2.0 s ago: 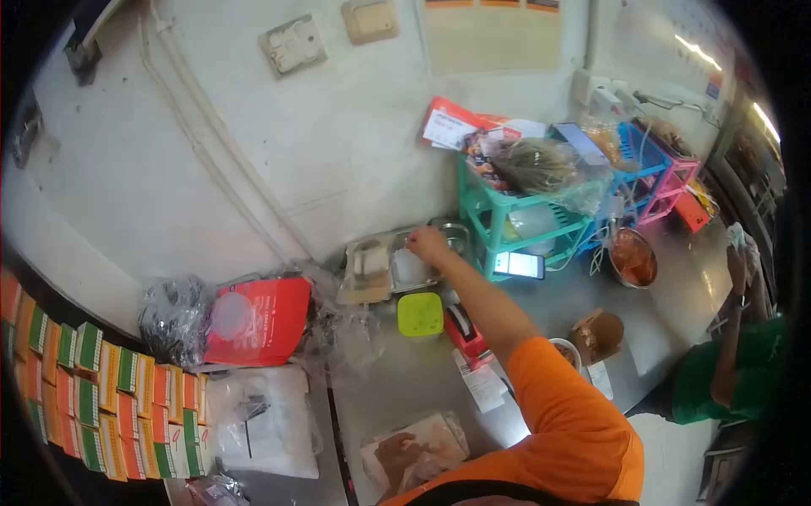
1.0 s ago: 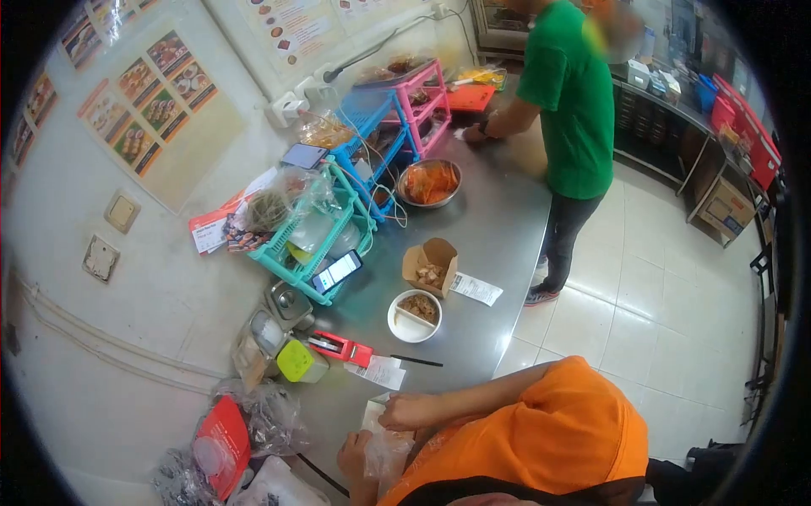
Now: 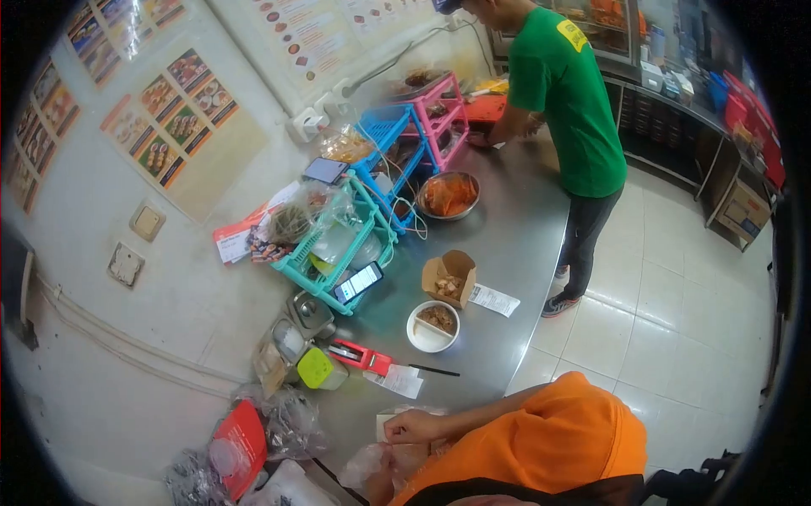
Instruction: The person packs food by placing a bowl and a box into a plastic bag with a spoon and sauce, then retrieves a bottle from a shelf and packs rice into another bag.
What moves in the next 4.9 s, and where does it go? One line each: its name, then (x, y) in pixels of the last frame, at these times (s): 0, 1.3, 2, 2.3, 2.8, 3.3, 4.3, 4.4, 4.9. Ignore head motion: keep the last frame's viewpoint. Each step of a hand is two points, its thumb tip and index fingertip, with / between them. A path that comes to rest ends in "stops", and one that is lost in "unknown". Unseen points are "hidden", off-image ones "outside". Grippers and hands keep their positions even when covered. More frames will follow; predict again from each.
food box in clear plastic bag: (388, 453) (396, 451) (374, 450) (372, 478) (424, 483) hidden hidden hidden hidden
white printed receipt: (400, 383) (400, 383) (378, 383) (384, 436) outside hidden hidden hidden hidden
black pen: (435, 369) (435, 369) (435, 369) (435, 369) (435, 369) (435, 369) (435, 369) (435, 369) (510, 335)
left hand: (385, 451)/(393, 455) (402, 456)/(386, 451) (394, 455)/(411, 435) (406, 468)/(393, 459) outside unknown
right hand: (392, 442)/(394, 440) (406, 432)/(404, 426) (396, 385)/(388, 386) (431, 446)/(416, 449) (419, 459)/(404, 461) outside (466, 452)/(459, 446) (446, 396)/(436, 388) (515, 340)/(512, 337)

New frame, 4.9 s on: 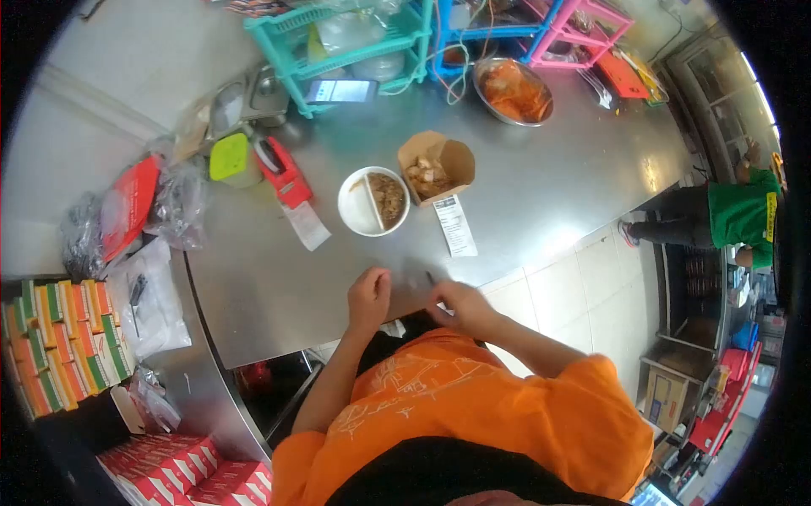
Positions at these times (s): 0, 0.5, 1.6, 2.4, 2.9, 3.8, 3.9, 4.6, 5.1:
long white order slip: (455, 226) (457, 228) (457, 228) (306, 237) (314, 242) (310, 244) stops
black pen: (436, 290) (490, 247) (513, 254) (388, 285) (393, 292) (393, 292) (393, 292) (358, 254) (354, 257)
left hand: (388, 277)/(385, 274) (458, 243)/(444, 210) (458, 255)/(449, 214) (319, 262)/(322, 245) (309, 255)/(303, 237) (303, 261)/(292, 238) (302, 261)/(292, 238) (303, 292)/(307, 274) (310, 299)/(309, 275)
right hand: (436, 302)/(436, 295) (480, 234)/(482, 233) (502, 240)/(506, 233) (394, 290)/(376, 276) (269, 199)/(268, 160) (280, 216)/(278, 188) (306, 243)/(307, 223) (357, 270)/(359, 258) (396, 223)/(389, 235)

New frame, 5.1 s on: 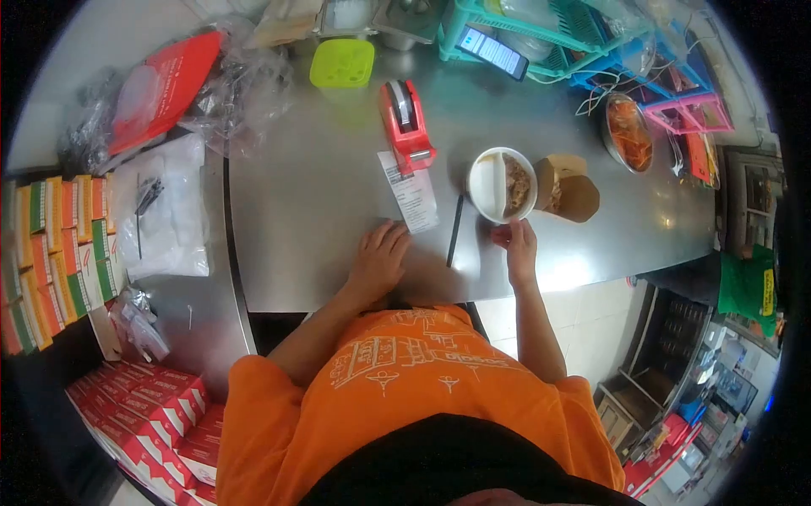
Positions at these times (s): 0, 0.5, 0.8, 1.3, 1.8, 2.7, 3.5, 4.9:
white divided bowl of food: (502, 185) (500, 222) (499, 229) (499, 229) (499, 229) (499, 229) (499, 229) (513, 225)
small green sauce packet: hidden hidden hidden hidden hidden hidden (509, 211) (507, 228)
left hand: (398, 262)/(407, 237) (450, 274)/(439, 269) (451, 265)/(439, 265) (364, 220)/(359, 224) (224, 98)/(220, 93) (159, 116)/(161, 107) (355, 196)/(360, 190) (505, 241)/(503, 223)
right hand: (520, 218)/(504, 224) (522, 246)/(514, 253) (530, 264)/(534, 265) (539, 59)/(556, 23) (533, 63)/(549, 17) (235, 96)/(232, 93) (536, 207)/(538, 199) (540, 72)/(539, 59)

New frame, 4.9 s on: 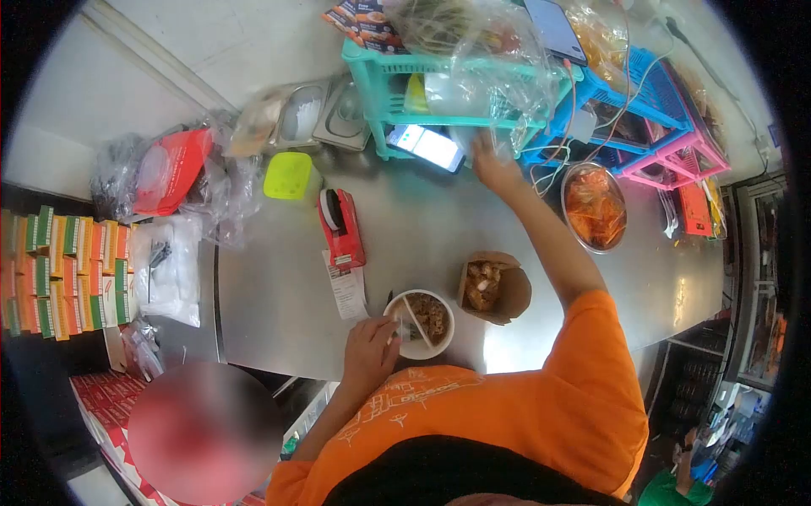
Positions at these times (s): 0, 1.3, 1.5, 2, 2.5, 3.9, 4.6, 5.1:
white divided bowl of food: (419, 324) (414, 329) (414, 329) (414, 329) (414, 329) (414, 329) (410, 335) (417, 356)
small green sauce packet: (408, 328) (392, 358) stops
stack of clear plastic lids: hidden (367, 379) (371, 386) (368, 381) (364, 363) (409, 192) stops
clear round plastic lid: hidden hidden hidden hidden hidden (379, 359) (444, 357) (418, 353)
left hand: (397, 341)/(395, 325) (334, 417)/(347, 400) (333, 412)/(347, 402) (330, 403)/(336, 400) (329, 402)/(331, 402) (332, 390)/(332, 388) (389, 344)/(384, 324) (395, 352)/(388, 345)
right hand: (477, 160)/(477, 145) (387, 436)/(384, 425) (385, 434)/(385, 423) (386, 420)/(378, 406) (379, 421)/(376, 406) (406, 338)/(400, 327) (467, 326)/(465, 319) (435, 326)/(439, 320)

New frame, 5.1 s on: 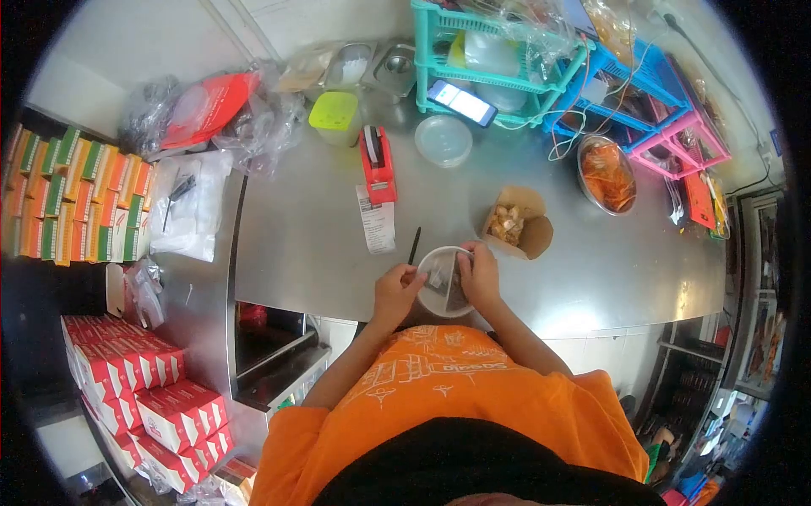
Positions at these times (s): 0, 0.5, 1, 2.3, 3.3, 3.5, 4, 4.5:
clear round plastic lid: (446, 281) (445, 282) (445, 280) (454, 271) (453, 257) hidden hidden hidden
left hand: (424, 275)/(416, 271) (428, 267)/(416, 270) (429, 267)/(421, 264) (432, 272)/(425, 276) (447, 279)/(442, 270) (473, 286)/(471, 275) (429, 149)/(411, 147) (430, 153)/(413, 153)
right hand: (464, 255)/(467, 250) (459, 254)/(463, 248) (448, 260)/(445, 240) (451, 260)/(458, 229) (474, 239)/(471, 221) (503, 144)/(502, 138) (470, 134)/(478, 145) (458, 140)/(460, 146)

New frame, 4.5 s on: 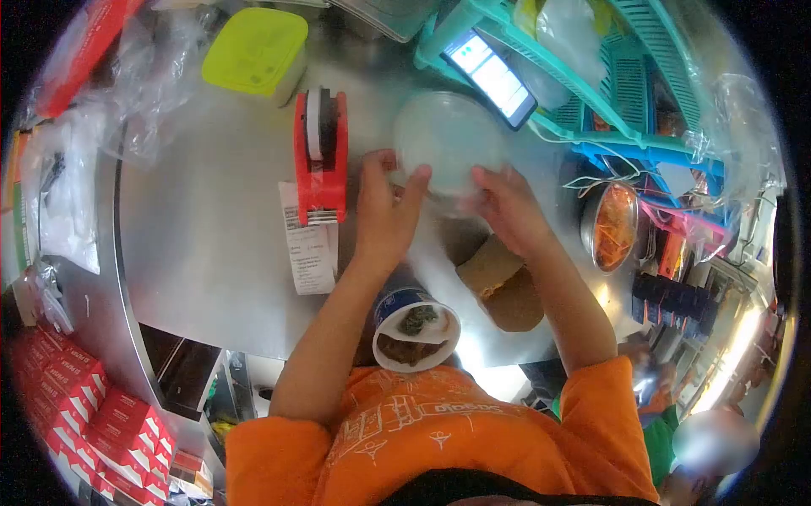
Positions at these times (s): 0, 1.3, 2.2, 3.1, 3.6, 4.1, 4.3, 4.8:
stack of clear plastic lids: (450, 144) hidden (557, 109) (515, 498) outside hidden hidden hidden
left hand: (425, 171)/(392, 150) (453, 270)/(450, 253) (482, 281)/(481, 265) outside outside unknown
right hand: (482, 165)/(472, 157) (538, 69)/(548, 56) (590, 130)/(572, 128) outside outside unknown

